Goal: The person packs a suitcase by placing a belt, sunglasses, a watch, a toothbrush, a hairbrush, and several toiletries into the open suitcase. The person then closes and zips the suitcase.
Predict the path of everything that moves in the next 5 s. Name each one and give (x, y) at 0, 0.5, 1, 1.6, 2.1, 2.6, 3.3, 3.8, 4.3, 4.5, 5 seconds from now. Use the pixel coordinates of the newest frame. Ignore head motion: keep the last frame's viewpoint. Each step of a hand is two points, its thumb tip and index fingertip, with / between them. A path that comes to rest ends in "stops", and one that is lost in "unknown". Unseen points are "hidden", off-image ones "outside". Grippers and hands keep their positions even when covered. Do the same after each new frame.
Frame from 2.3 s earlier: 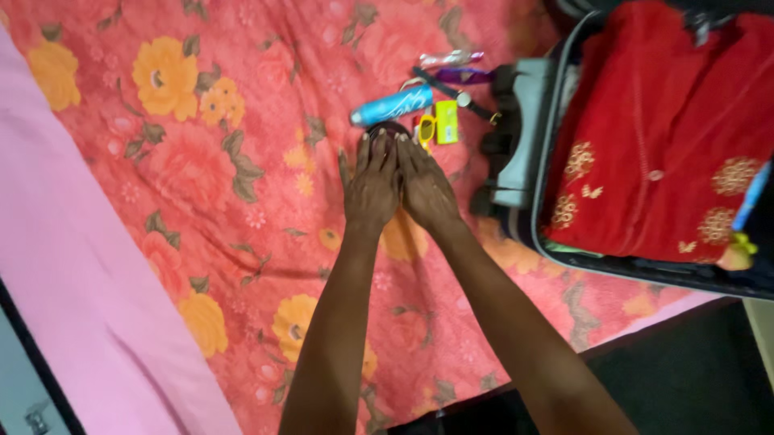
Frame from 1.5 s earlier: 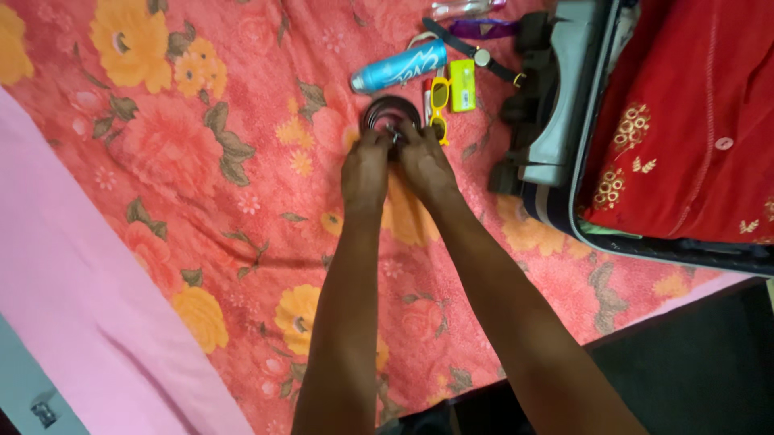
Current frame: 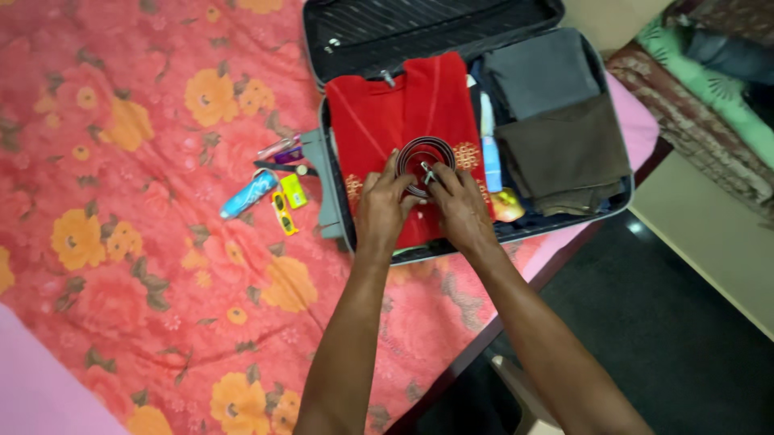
coiled brown belt: (426, 166) (478, 157) (475, 178) (473, 185) (464, 184) (453, 199) stops
left hand: (420, 204)/(410, 178) (473, 193)/(467, 165) (467, 211)/(462, 187) (462, 216)/(462, 156) (453, 197)/(452, 160) (450, 204)/(452, 166) (447, 226)/(448, 172) (366, 224)/(360, 187) (280, 236)/(270, 211) (276, 250)/(265, 225) (293, 251)/(284, 230)
right hand: (443, 202)/(429, 181) (486, 195)/(483, 175) (495, 211)/(480, 190) (479, 218)/(473, 179) (474, 217)/(463, 181) (469, 217)/(462, 181) (450, 230)/(464, 182) (366, 226)/(365, 190) (283, 238)/(272, 211) (271, 253)/(259, 224) (279, 246)/(264, 227)

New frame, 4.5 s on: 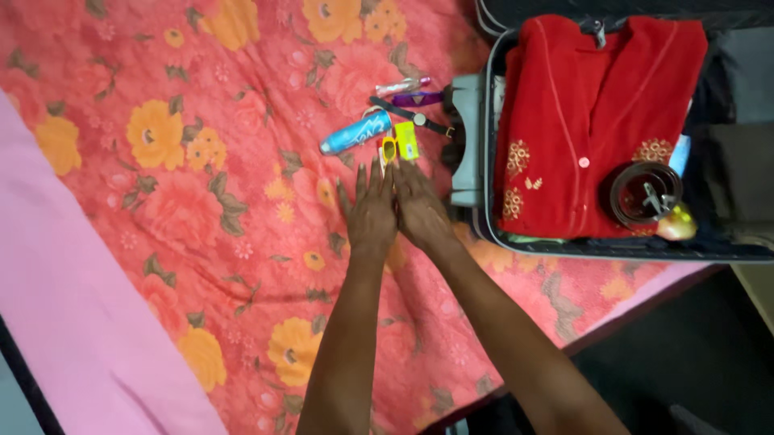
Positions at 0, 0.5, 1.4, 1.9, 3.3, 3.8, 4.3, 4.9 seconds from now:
yellow sunglasses: (388, 151) (387, 167) (415, 161) (558, 158) (636, 143) (623, 153) stops
left hand: (394, 195)/(387, 163) (388, 198)/(383, 173) (405, 148)/(396, 137) (553, 153)/(545, 145) (638, 157)/(643, 108) (571, 149)/(577, 110) (442, 163)/(448, 129) (375, 194)/(374, 164)
right hand: (395, 199)/(394, 161) (389, 190)/(379, 165) (439, 170)/(438, 159) (593, 171)/(609, 144) (683, 148)/(692, 117) (579, 147)/(603, 104) (450, 164)/(459, 120) (382, 188)/(379, 163)

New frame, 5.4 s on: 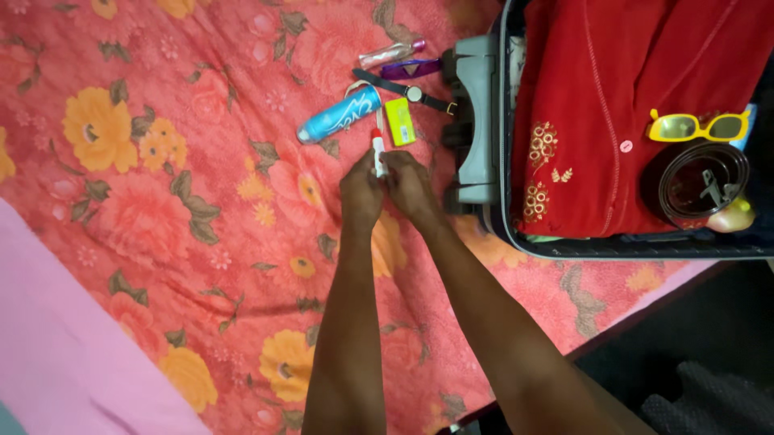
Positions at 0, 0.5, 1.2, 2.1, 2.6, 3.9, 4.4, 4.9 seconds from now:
small white tube with red cap: (379, 155) (402, 125) (657, 172) (654, 165) hidden (634, 177) stops
left hand: (372, 172)/(374, 151) (394, 146)/(391, 134) (645, 179)/(634, 166) (656, 179)/(661, 156) (631, 196)/(657, 144) (400, 163)/(393, 121) (384, 156)/(380, 127) (379, 166)/(379, 121)
right hand: (386, 174)/(383, 158) (408, 158)/(406, 145) (670, 190)/(697, 153) (639, 212)/(653, 168) (645, 206)/(673, 163) (404, 168)/(403, 122) (388, 149)/(393, 112) (382, 157)/(387, 128)

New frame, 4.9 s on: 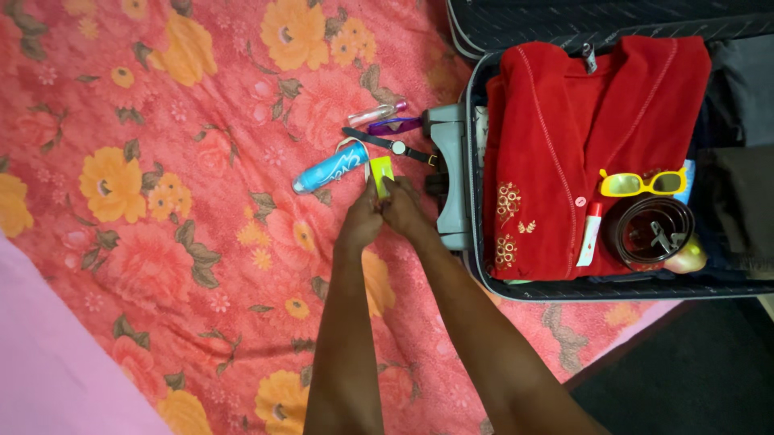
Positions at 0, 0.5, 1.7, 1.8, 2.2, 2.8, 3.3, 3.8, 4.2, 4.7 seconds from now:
yellow-green soap packet: (382, 175) (375, 165) (582, 209) (577, 205) (562, 222) stops
left hand: (377, 211)/(376, 171) (371, 189)/(370, 175) (577, 228)/(576, 191) (572, 227)/(587, 191) (559, 231)/(569, 189) (554, 227)/(562, 186) (554, 229)/(570, 185) (455, 210)/(459, 166) (375, 187)/(371, 152) (377, 178)/(383, 155)
right hand: (380, 203)/(383, 176) (384, 193)/(381, 180) (582, 236)/(592, 208) (583, 240)/(592, 200) (579, 248)/(587, 203) (575, 247)/(584, 200) (569, 240)/(586, 198) (474, 219)/(476, 172) (385, 192)/(383, 155) (388, 176)/(389, 148)

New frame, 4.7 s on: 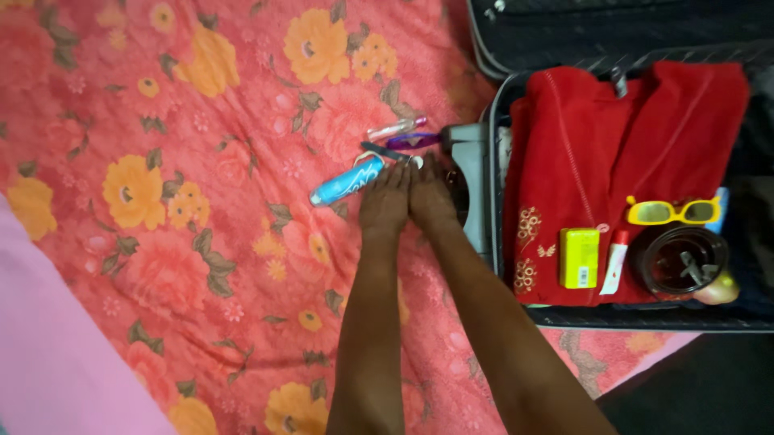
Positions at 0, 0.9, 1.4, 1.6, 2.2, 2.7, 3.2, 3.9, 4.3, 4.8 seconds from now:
black strap wristwatch: (416, 161) (425, 227) (567, 249) (605, 217) (593, 216) (589, 207) (588, 191) stops
left hand: (402, 187)/(408, 163) (408, 225)/(417, 214) (523, 230)/(532, 205) (571, 225)/(567, 204) (574, 239)/(558, 194) (551, 230)/(549, 190) (546, 224)/(555, 178) (545, 230)/(553, 182) (548, 226)/(557, 178) (485, 211)/(489, 163)
right hand: (412, 184)/(415, 156) (415, 229)/(420, 229) (538, 243)/(538, 219) (587, 199)/(595, 200) (575, 170)/(575, 143) (567, 208)/(579, 165) (552, 219)/(579, 161) (555, 221)/(586, 164) (546, 225)/(582, 167) (483, 206)/(510, 150)

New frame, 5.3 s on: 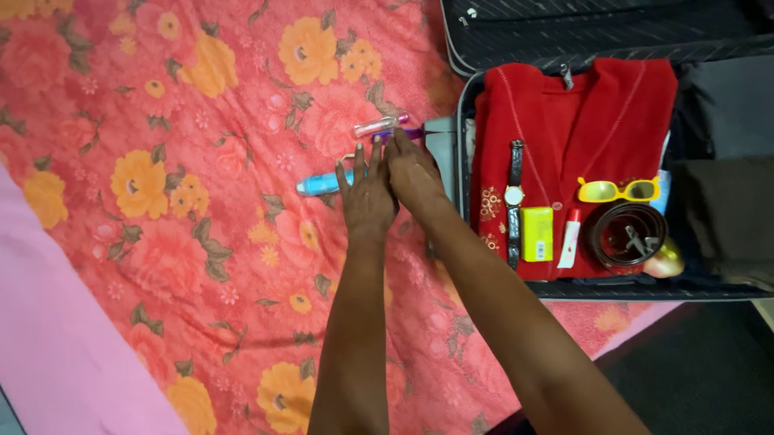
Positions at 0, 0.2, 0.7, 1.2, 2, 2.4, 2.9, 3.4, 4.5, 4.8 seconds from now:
purple sunglasses: (399, 135) (399, 135) (392, 151) (396, 191) (524, 193) (626, 179) (670, 167) (663, 176) (644, 173) (650, 176)
left hand: (386, 177)/(387, 141) (385, 184)/(380, 148) (385, 189)/(376, 153) (381, 209)/(386, 186) (480, 196)/(477, 189) (553, 180)/(559, 167) (594, 157)/(594, 141) (585, 156)/(581, 146) (582, 174)/(581, 149) (589, 187)/(602, 142)
right hand: (394, 161)/(391, 142) (389, 166)/(391, 152) (402, 184)/(405, 177) (392, 204)/(392, 191) (512, 192)/(515, 176) (613, 177)/(622, 159) (670, 154)/(685, 140) (667, 159)/(675, 147) (648, 166)/(649, 151) (643, 173)/(650, 146)

